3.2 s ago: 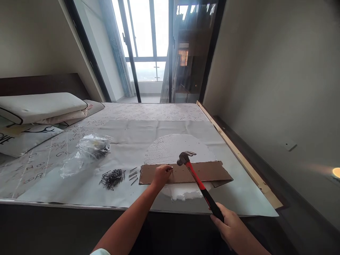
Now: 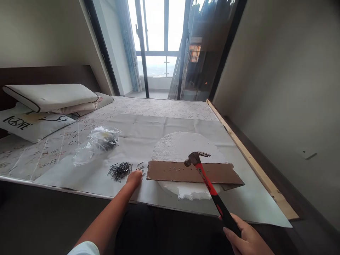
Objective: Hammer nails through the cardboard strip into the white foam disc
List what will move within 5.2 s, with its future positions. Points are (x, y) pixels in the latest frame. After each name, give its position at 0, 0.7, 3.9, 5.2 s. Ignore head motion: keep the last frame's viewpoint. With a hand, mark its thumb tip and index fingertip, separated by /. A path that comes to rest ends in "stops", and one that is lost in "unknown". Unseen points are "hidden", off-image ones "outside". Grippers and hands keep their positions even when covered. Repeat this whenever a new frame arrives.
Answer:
small metal nail: (142, 171) (184, 165) hidden hidden
left hand: (140, 177)/(141, 179) (183, 166)/(185, 166) (169, 159)/(173, 158) (183, 165)/(184, 166)
right hand: (222, 224)/(216, 219) (223, 223)/(217, 214) (224, 227)/(221, 227) unknown

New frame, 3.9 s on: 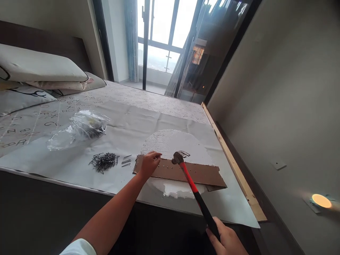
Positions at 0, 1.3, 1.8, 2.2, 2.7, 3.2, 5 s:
claw hammer with red and black handle: (194, 190) hidden (213, 193) (204, 190) (207, 188) (204, 193) (225, 190)
left hand: (159, 156)/(163, 155) (173, 164)/(174, 165) (178, 165)/(181, 165) (178, 166)/(180, 168) (177, 167)/(180, 168) (177, 168)/(179, 171) (128, 154)/(130, 153)

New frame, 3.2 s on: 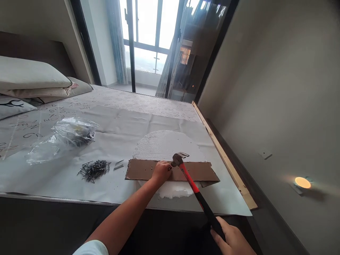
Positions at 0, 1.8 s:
claw hammer with red and black handle: (196, 191) (215, 185)
left hand: (170, 168)/(172, 171) (119, 160)/(121, 159)
right hand: (208, 225)/(205, 229) (221, 225)/(223, 237)

